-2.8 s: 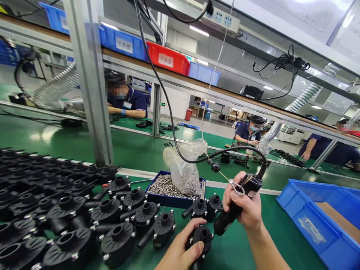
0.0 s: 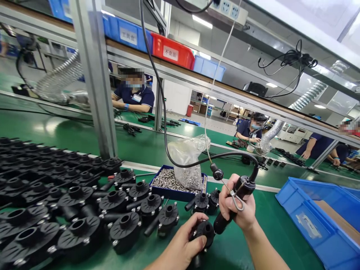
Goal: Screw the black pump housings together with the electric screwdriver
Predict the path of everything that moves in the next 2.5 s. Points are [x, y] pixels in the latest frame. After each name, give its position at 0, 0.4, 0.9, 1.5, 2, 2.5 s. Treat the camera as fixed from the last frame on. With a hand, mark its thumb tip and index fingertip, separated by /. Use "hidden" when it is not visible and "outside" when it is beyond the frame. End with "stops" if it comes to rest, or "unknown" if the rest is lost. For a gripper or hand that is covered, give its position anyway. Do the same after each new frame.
black electric screwdriver: [233, 205] [231, 212] [222, 211] [214, 211] [213, 212] [212, 216]
black pump housing: [203, 235] [204, 245] [206, 245] [204, 245] [204, 245] [204, 248]
left hand: [208, 237]/[209, 224] outside/[213, 224] outside/[212, 218] outside/[217, 225] outside/[217, 215] outside/[219, 217]
right hand: [226, 199]/[230, 193] [231, 197]/[235, 193] [211, 199]/[220, 193] [200, 196]/[213, 195] [201, 196]/[206, 201] [197, 201]/[201, 214]

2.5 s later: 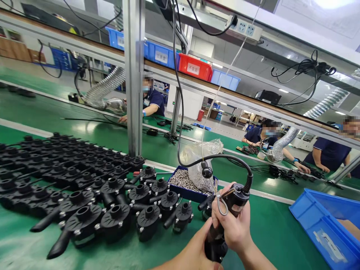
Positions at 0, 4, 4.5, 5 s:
black electric screwdriver: [227, 214] hidden [292, 213] [257, 202]
black pump housing: [116, 220] [102, 254] [218, 240] [221, 239]
left hand: outside/[230, 220] [105, 258]/[116, 246] [224, 242]/[230, 234] [220, 242]/[216, 215]

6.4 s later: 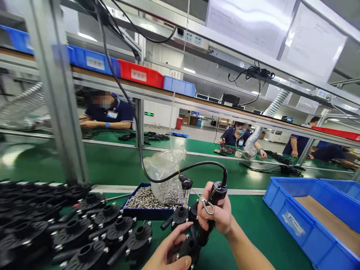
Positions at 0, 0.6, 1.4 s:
black electric screwdriver: [210, 213] [207, 212] [197, 222]
black pump housing: hidden [187, 253] [192, 265]
right hand: [200, 213]/[206, 199] [197, 204]/[204, 198] [192, 209]/[203, 205]

